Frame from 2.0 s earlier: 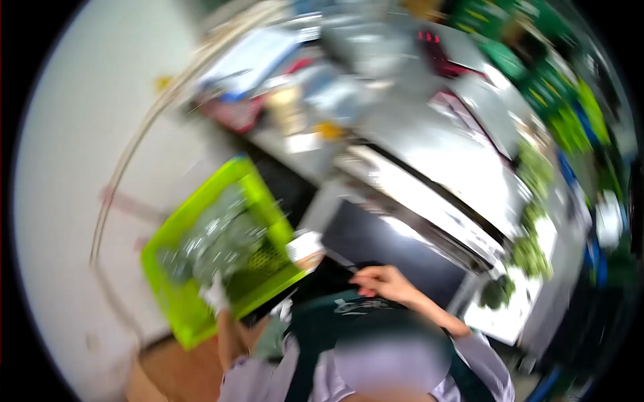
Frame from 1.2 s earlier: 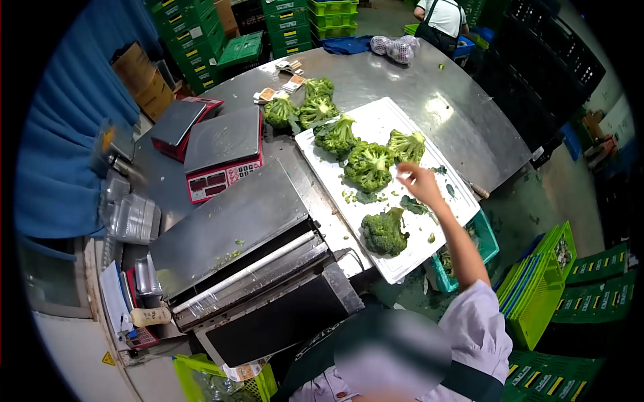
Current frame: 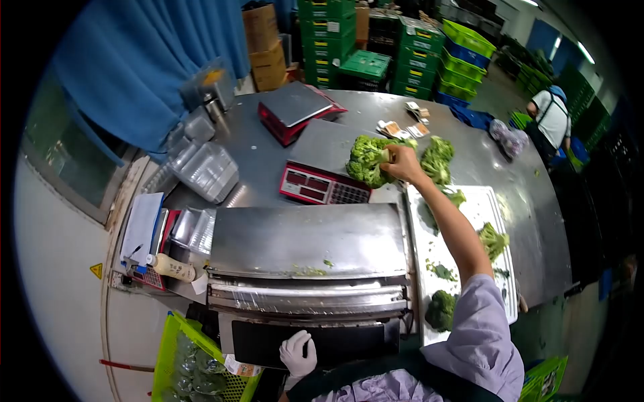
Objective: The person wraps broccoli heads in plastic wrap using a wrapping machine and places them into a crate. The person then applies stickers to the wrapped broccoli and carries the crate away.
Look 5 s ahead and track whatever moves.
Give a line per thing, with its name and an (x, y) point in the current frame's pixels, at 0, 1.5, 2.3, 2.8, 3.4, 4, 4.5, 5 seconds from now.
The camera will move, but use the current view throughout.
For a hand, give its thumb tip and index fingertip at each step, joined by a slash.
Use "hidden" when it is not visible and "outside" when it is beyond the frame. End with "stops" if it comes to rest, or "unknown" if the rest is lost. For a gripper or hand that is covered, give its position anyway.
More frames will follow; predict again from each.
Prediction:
large round broccoli head: (370, 162) (277, 255) (270, 277) (288, 248) (310, 359) (307, 367) (318, 363) (302, 393)
left hand: (311, 341)/(309, 336) (309, 342)/(304, 333) (226, 334)/(222, 336) (267, 275)/(267, 220) (277, 359)/(289, 351) (263, 360)/(292, 384) (253, 355)/(248, 365) (289, 392)/(304, 373)
right hand: (382, 166)/(385, 149) (303, 253)/(293, 233) (372, 348)/(367, 345) (313, 287)/(315, 227) (330, 370)/(332, 341) (342, 362)/(350, 367) (370, 338)/(378, 347) (322, 371)/(325, 369)

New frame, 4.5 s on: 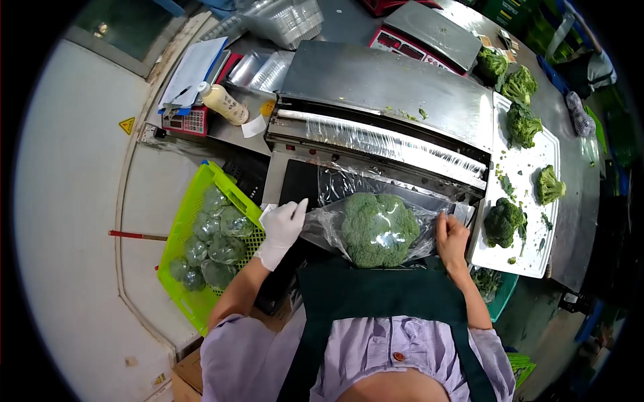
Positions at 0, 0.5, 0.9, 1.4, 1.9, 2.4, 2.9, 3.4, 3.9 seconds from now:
large round broccoli head: (378, 230) (360, 262) (363, 311) (376, 303) (267, 267) (198, 299) (205, 292) hidden hidden
left hand: (306, 203)/(296, 217) (363, 246)/(385, 224) (369, 284)/(395, 273) (336, 231)/(359, 229) (257, 259)/(273, 228) (199, 299)/(187, 309) (213, 295)/(198, 307) (198, 239)/(180, 244) (359, 204)/(352, 178)
right hand: (442, 214)/(445, 229) (391, 235)/(397, 232) (368, 243)/(345, 224) (373, 272)/(367, 294) (306, 182)/(288, 196) (301, 253)/(300, 248) (291, 251)/(291, 246) (407, 213)/(407, 203) (537, 151)/(540, 147)

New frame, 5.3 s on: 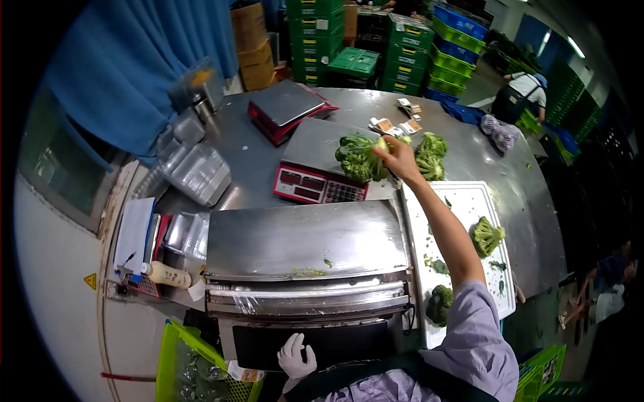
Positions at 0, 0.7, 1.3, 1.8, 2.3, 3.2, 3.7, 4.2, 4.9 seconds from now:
leafy broccoli head: (362, 158) (349, 154) (346, 161) (310, 228) (310, 246) (299, 219) (302, 223) (304, 261) (304, 261)
left hand: (307, 348)/(301, 336) (306, 346)/(302, 336) (307, 347)/(302, 337) (301, 348)/(299, 339) (306, 271)/(293, 234) (305, 206)/(291, 199) (296, 212)/(291, 201) (278, 284)/(281, 267) (241, 350)/(236, 350)
right hand: (375, 149)/(381, 139) (347, 166)/(354, 131) (354, 158)/(362, 154) (314, 232)/(319, 196) (359, 258)/(360, 241) (312, 229)/(314, 223) (354, 245)/(358, 243) (388, 299)/(381, 292) (406, 354)/(404, 355)

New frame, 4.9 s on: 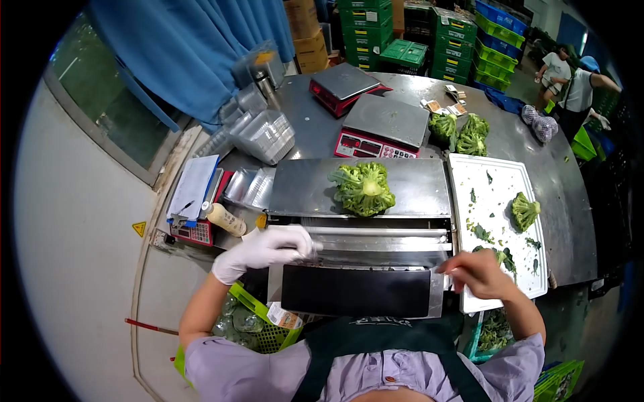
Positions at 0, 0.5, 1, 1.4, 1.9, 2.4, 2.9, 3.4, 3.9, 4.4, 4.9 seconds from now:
leafy broccoli head: (364, 189) (367, 186) (368, 247) (354, 315) (356, 318) (366, 313) (378, 350) (394, 354) (382, 332) (304, 325) (263, 340)
left hand: (301, 252)/(296, 254) (352, 208)/(354, 162) (353, 245)/(350, 229) (357, 312)/(371, 306) (310, 313)/(313, 328) (349, 299)/(348, 294) (389, 319)/(395, 324) (386, 313)/(393, 300) (352, 323)/(381, 310) (291, 338)/(282, 314) (258, 335)/(258, 334)
right hand: (452, 267)/(449, 270) (380, 221)/(388, 175) (382, 275)/(386, 232) (376, 288)/(372, 318) (406, 308)/(416, 322) (389, 300)/(395, 305) (411, 277)/(417, 273) (345, 343)/(344, 337) (410, 341)/(393, 301) (321, 338)/(311, 291) (330, 324)/(325, 309)

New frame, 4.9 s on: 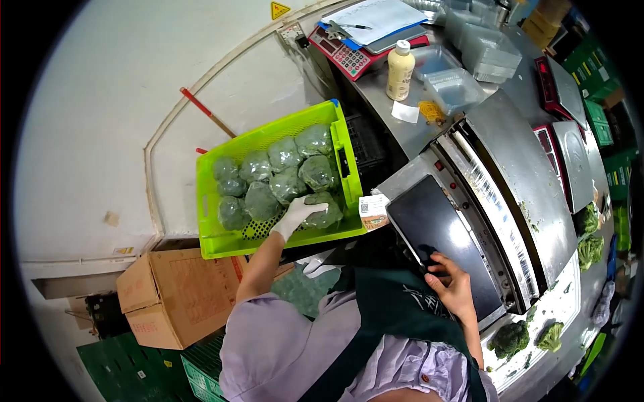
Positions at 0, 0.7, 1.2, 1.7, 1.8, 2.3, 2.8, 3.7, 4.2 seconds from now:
dark green broccoli head: (509, 340) (509, 340) (509, 340) (518, 349) (528, 348) (596, 220) (585, 177) (580, 167) (580, 167)
left hand: (324, 204)/(322, 201) (331, 179)/(322, 182) (437, 192)/(438, 183) (483, 276)/(489, 275) (485, 275)/(491, 274) (481, 273)/(488, 270) stops
right hand: (426, 276)/(434, 257) (500, 320)/(505, 309) (531, 351)/(543, 345) (527, 358)/(531, 354) (537, 361)/(539, 353) (591, 233)/(605, 229) (584, 202)/(594, 185) (594, 206)/(602, 211) (596, 225)/(601, 227)

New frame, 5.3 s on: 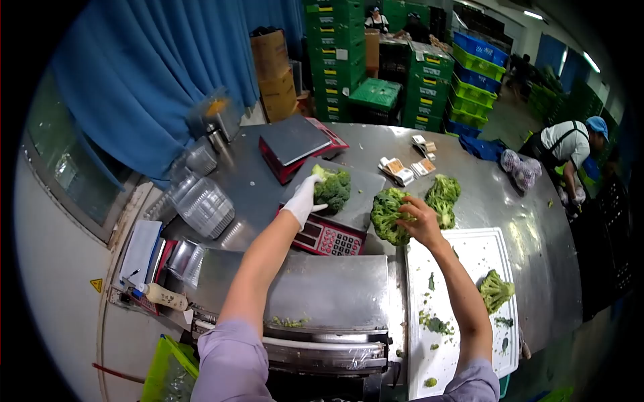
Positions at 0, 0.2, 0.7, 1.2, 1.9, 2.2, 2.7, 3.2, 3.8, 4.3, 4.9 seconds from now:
dark green broccoli head: (331, 188) (294, 181) (226, 206) (208, 226) (398, 271) (448, 321) (437, 319) stops
broccoli head with leafy stalk: (392, 216) (359, 199) (340, 188) (340, 183) (421, 206) (488, 234) (437, 271) (274, 291) (276, 282) (276, 282) (277, 342)
left hand: (322, 177)/(315, 179) (282, 175)/(283, 176) (203, 204)/(212, 203) (180, 228)/(192, 218) (389, 274)/(390, 249) (447, 325)/(450, 300) (388, 331)/(390, 315) (218, 328)/(223, 321) (220, 344)/(222, 343) (223, 279)/(227, 249) (247, 379)/(237, 340)
right hand: (398, 222)/(401, 209) (364, 205)/(362, 191) (344, 189)/(346, 158) (338, 175)/(355, 151) (432, 212)/(439, 199) (505, 259)/(508, 248) (465, 305)/(464, 301) (280, 305)/(277, 277) (334, 368)/(332, 364) (293, 288)/(309, 237) (295, 367)/(303, 335)

